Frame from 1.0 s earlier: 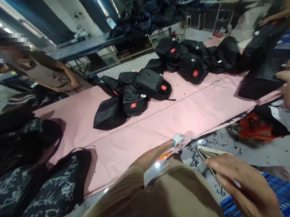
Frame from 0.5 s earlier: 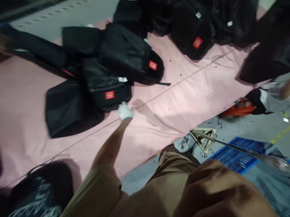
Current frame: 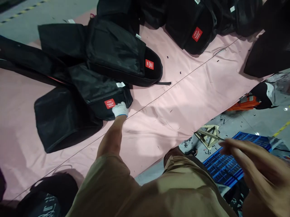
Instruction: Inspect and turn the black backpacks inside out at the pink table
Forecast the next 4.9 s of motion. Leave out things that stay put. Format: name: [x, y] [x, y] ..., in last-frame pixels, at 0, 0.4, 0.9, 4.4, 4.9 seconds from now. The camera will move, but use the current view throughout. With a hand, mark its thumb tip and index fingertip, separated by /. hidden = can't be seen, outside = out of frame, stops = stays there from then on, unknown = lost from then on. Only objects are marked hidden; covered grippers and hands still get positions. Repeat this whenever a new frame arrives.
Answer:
black backpack with red label: [101, 92] [123, 114] [148, 133] hidden [205, 167]
left hand: [129, 109]/[123, 106] [156, 123]/[152, 120] [167, 146]/[168, 135] [77, 181]/[81, 176] [171, 180]/[160, 163]
right hand: [228, 152]/[221, 141] [202, 147]/[197, 144] [211, 165]/[205, 158] unknown

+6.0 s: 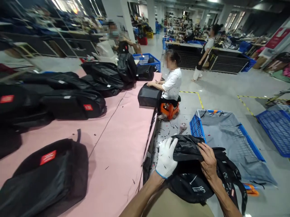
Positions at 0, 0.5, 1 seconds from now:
black backpack with red label: [189, 166] [190, 140] [180, 132]
left hand: [174, 153]/[176, 139] [177, 133]/[180, 124] [178, 115]/[174, 119]
right hand: [199, 154]/[196, 146] [199, 129]/[197, 131] unknown

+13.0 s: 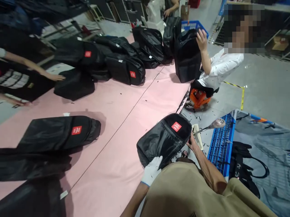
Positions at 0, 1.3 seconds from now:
black backpack with red label: [164, 140] [145, 127]
left hand: [160, 172]/[163, 158] [121, 131]/[122, 131]
right hand: [186, 128]/[182, 133] [167, 122]/[168, 122]

